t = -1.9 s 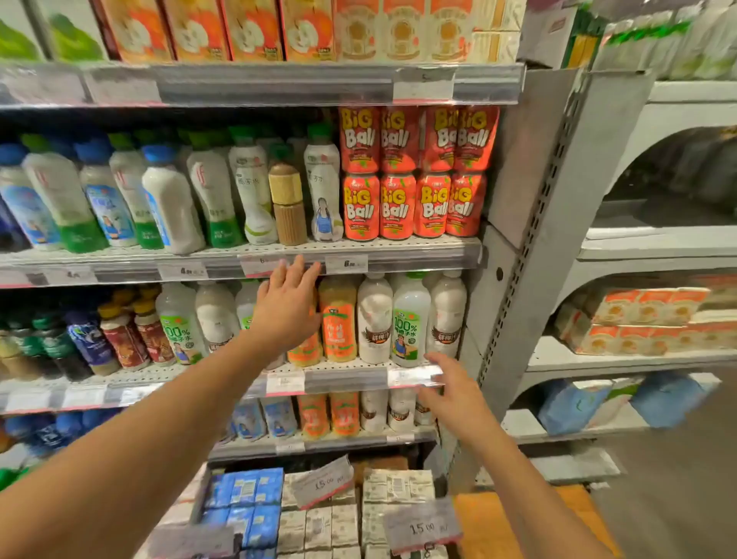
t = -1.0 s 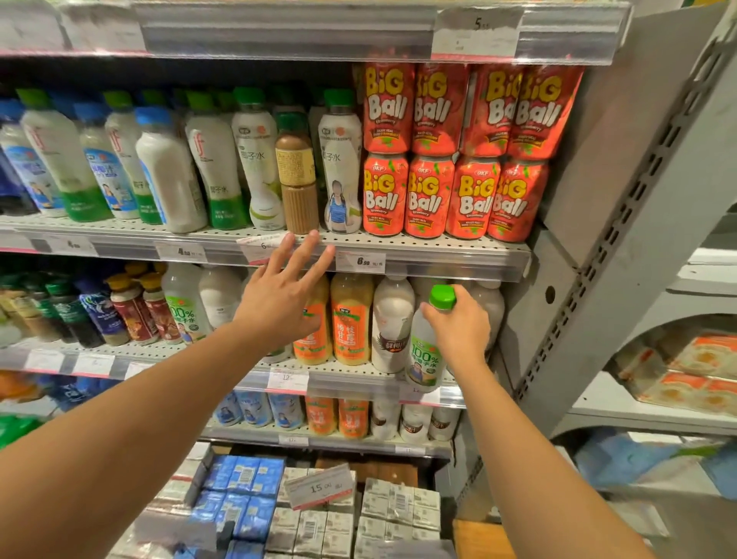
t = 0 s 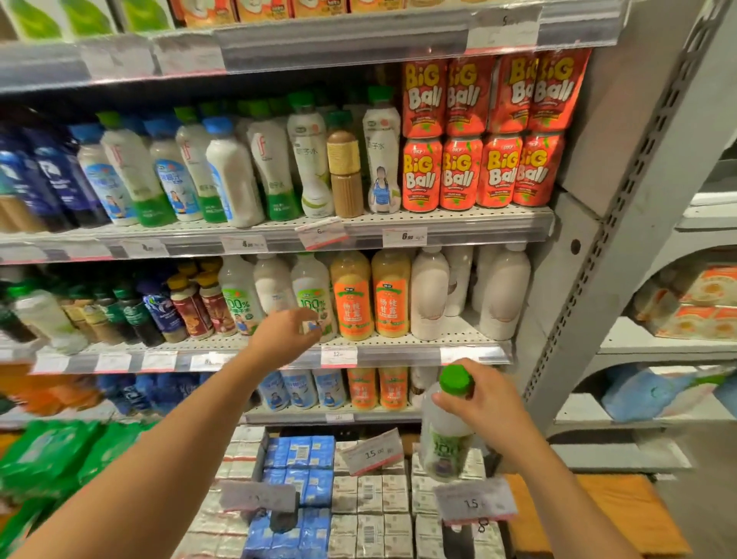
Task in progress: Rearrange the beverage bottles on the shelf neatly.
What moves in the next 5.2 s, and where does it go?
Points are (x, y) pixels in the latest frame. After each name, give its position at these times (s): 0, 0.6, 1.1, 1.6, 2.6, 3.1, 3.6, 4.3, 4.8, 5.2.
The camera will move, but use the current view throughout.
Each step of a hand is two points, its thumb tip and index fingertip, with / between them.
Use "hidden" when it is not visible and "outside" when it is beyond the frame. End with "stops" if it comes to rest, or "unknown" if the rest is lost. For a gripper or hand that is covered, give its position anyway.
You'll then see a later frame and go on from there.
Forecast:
100% coconut water bottle with green cap: (447, 424) (365, 406) (356, 406) (312, 375) (258, 309) (258, 305) (274, 299) stops
white coconut milk bottle with white cap: (274, 286) (271, 301) (268, 302) (222, 359) (109, 416) (133, 407) (151, 402) (157, 408) (149, 411) (167, 405)
left hand: (320, 330)/(320, 318) (275, 282)/(258, 275) (277, 272)/(262, 273) (224, 321)/(209, 335) (120, 369)/(105, 387) (143, 365)/(122, 388) (166, 365)/(135, 389) (173, 373)/(146, 393) (172, 380)/(140, 397) (185, 372)/(162, 391)
right hand: (432, 397)/(452, 394) (366, 386)/(382, 378) (357, 385)/(375, 377) (320, 350)/(331, 341) (249, 272)/(272, 274) (272, 292)/(279, 276) (271, 320)/(296, 324) (277, 335)/(284, 357) (274, 321)/(276, 341) (317, 312)/(326, 337)

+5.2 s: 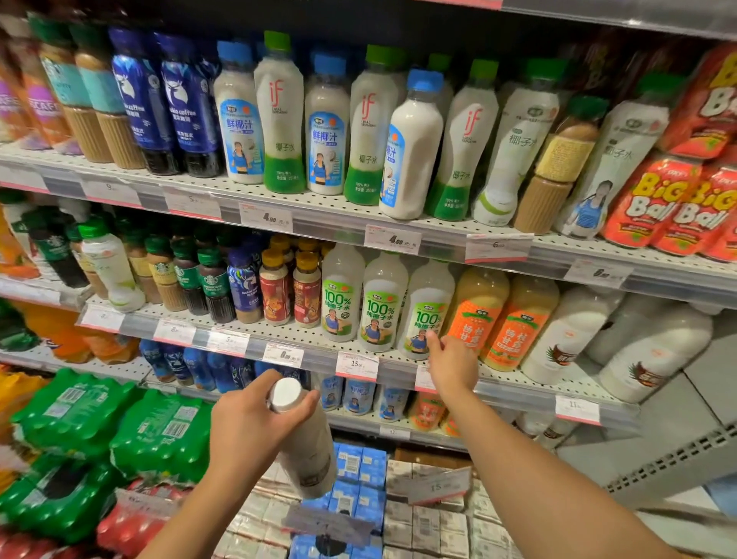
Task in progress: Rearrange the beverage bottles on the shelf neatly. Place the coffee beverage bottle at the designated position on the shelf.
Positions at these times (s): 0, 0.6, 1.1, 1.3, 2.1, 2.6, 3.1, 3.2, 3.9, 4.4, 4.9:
white coconut milk bottle with white cap: (303, 441) (348, 440) (496, 432) (572, 441) (637, 360) (623, 353) (619, 347) (616, 346) (620, 356) stops
left hand: (316, 395)/(278, 410) (364, 388)/(327, 397) (528, 392)/(484, 383) (621, 412)/(564, 390) (533, 300)/(558, 253) (526, 304)/(556, 253) (528, 308)/(559, 252) (528, 308)/(561, 252) (523, 298)/(548, 244) (445, 299)/(455, 237) (441, 287)/(455, 238)
right hand: (431, 329)/(436, 360) (406, 374)/(406, 380) (463, 465)/(493, 411) (521, 466)/(553, 416) (601, 369)/(639, 354) (595, 379)/(629, 382) (596, 369)/(623, 380) (596, 365)/(620, 377) (607, 277)/(598, 284) (568, 123)/(598, 73) (566, 152)/(617, 98)

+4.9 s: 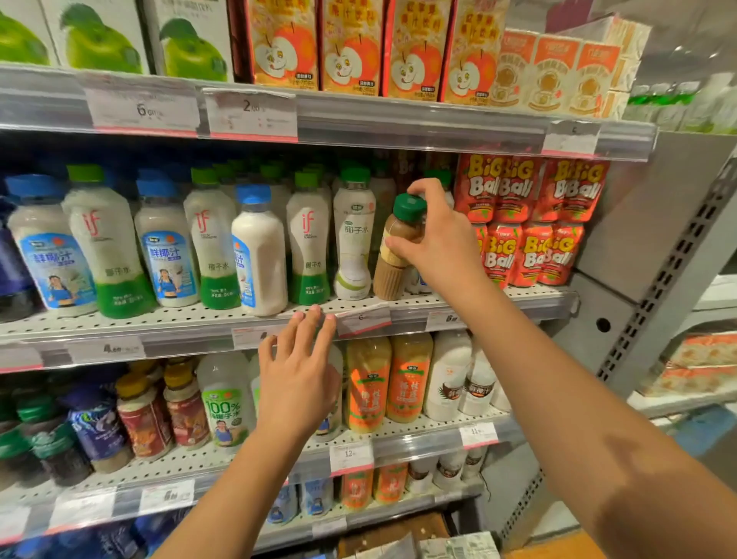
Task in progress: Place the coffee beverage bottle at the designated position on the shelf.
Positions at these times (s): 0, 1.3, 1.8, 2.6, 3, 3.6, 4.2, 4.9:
Starbucks latte bottle with green cap: (397, 248) (266, 515) outside outside outside outside outside outside
left hand: (323, 369)/(324, 319) (304, 546)/(264, 431) outside outside outside outside outside outside
right hand: (388, 237)/(410, 194) (260, 555)/(261, 448) (22, 405)/(50, 391) (22, 426)/(39, 382) (4, 426)/(25, 395) (44, 505)/(51, 459) outside outside

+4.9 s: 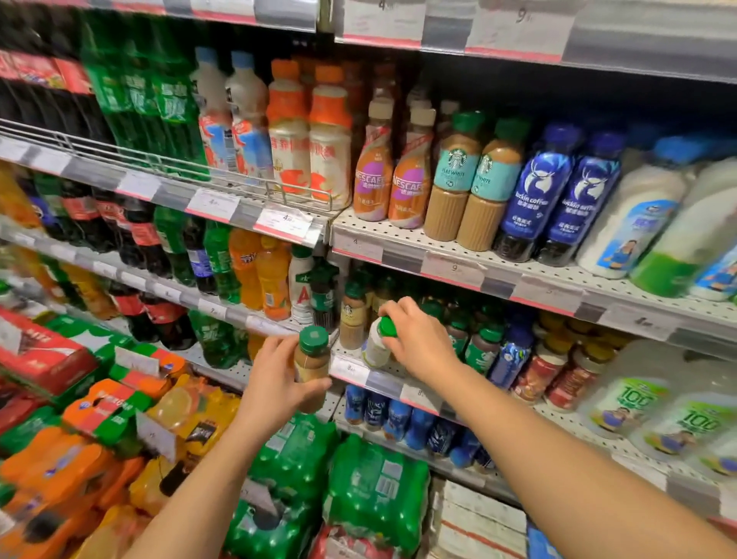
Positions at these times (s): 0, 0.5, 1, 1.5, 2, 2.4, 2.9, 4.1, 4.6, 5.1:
Starbucks latte bottle with green cap: (312, 367) (361, 334) (378, 325) (377, 326) (376, 325) (383, 308) (385, 328) stops
slim white coconut water bottle with green cap: (380, 342) (447, 406) (466, 410) (472, 418) (491, 435) (500, 437) (507, 453) (505, 461) (542, 469) (716, 492)
left hand: (331, 383)/(313, 342) (377, 345)/(358, 321) (389, 336)/(366, 312) (383, 341)/(357, 339) (378, 343)/(369, 363) (391, 322)/(388, 325) (410, 309)/(413, 285) (399, 305)/(394, 280) (446, 330)/(452, 305) (589, 390)/(634, 349)
right hand: (384, 338)/(384, 315) (452, 398)/(454, 371) (474, 406)/(477, 379) (482, 412)/(486, 385) (502, 433)/(505, 405) (508, 434)/(511, 405) (516, 450)/(518, 420) (517, 460)/(518, 427) (555, 467)/(558, 435) (731, 474)/outside

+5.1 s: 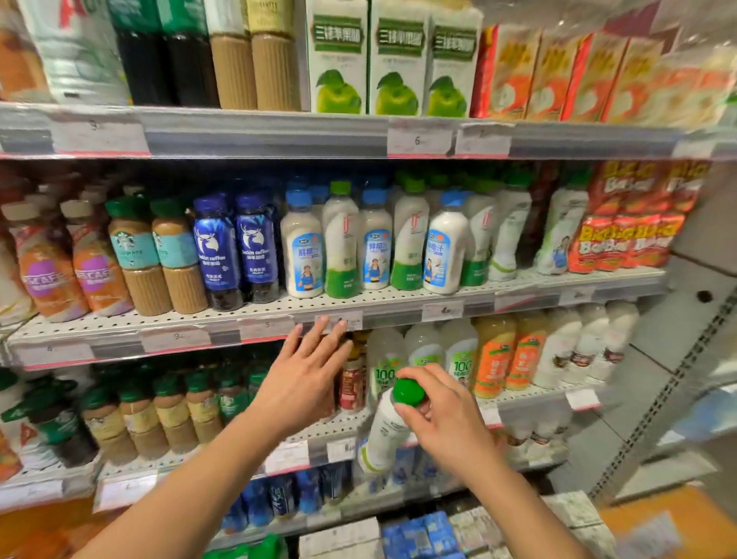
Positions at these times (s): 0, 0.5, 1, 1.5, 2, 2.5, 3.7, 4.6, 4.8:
slim white coconut water bottle with green cap: (389, 426) (482, 342) (562, 242) (538, 235) (543, 229) (531, 231) (539, 227) stops
white coconut juice bottle with blue cap: (446, 243) (446, 243) (446, 243) (446, 243) (446, 243) (446, 243) (446, 247) (463, 269) (458, 274)
left hand: (325, 390)/(343, 344) (414, 318)/(436, 281) (457, 206)/(479, 144) (458, 213)/(480, 145) (464, 215)/(483, 146) (461, 215)/(483, 148) (358, 313)/(367, 280) (365, 229)/(319, 187) (369, 235)/(336, 216)
right hand: (396, 408)/(395, 380) (491, 313)/(490, 289) (586, 198)/(589, 180) (554, 186)/(547, 169) (533, 263)/(559, 254) (531, 268)/(545, 262) (441, 224)/(454, 184) (456, 266)/(482, 221) (450, 273)/(472, 227)

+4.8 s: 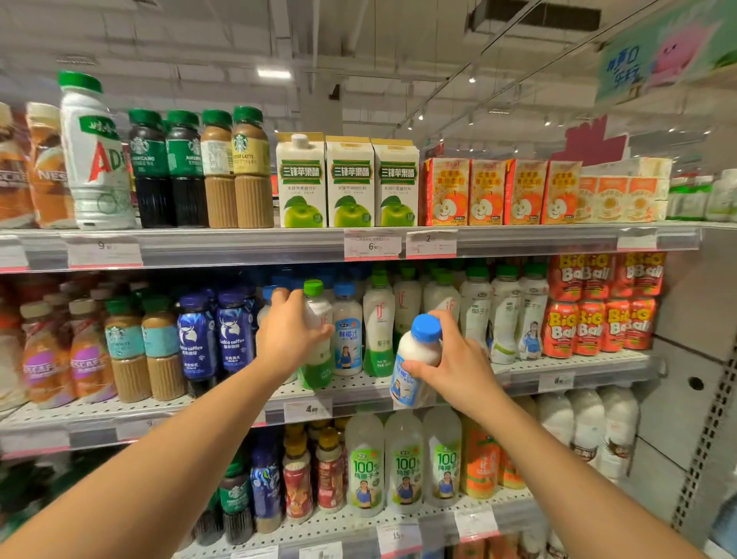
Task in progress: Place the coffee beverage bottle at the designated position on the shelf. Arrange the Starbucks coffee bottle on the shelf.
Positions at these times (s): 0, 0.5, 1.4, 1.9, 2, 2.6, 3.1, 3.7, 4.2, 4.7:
white coconut juice bottle with blue cap: (416, 363) (322, 349) (311, 338) (308, 332) stops
white and green 'if' coconut water bottle: (316, 335) (263, 389) (257, 419) (258, 420) (257, 421) (256, 420) (256, 421) (253, 421) (256, 418) (324, 382)
left hand: (334, 325)/(306, 308) (281, 382)/(267, 344) (277, 412)/(264, 374) (280, 410)/(265, 371) (279, 410)/(264, 372) (277, 411)/(264, 372) (275, 412)/(263, 375) (273, 410)/(260, 372) (273, 406)/(258, 370) (350, 378)/(325, 356)
right hand: (405, 362)/(425, 319) (311, 347)/(326, 304) (308, 369)/(335, 372) (313, 360)/(331, 369) (319, 345)/(332, 354) (336, 296)/(344, 279) (325, 292)/(337, 272) (260, 301)/(273, 288) (282, 350)/(282, 336) (306, 430)/(335, 383)

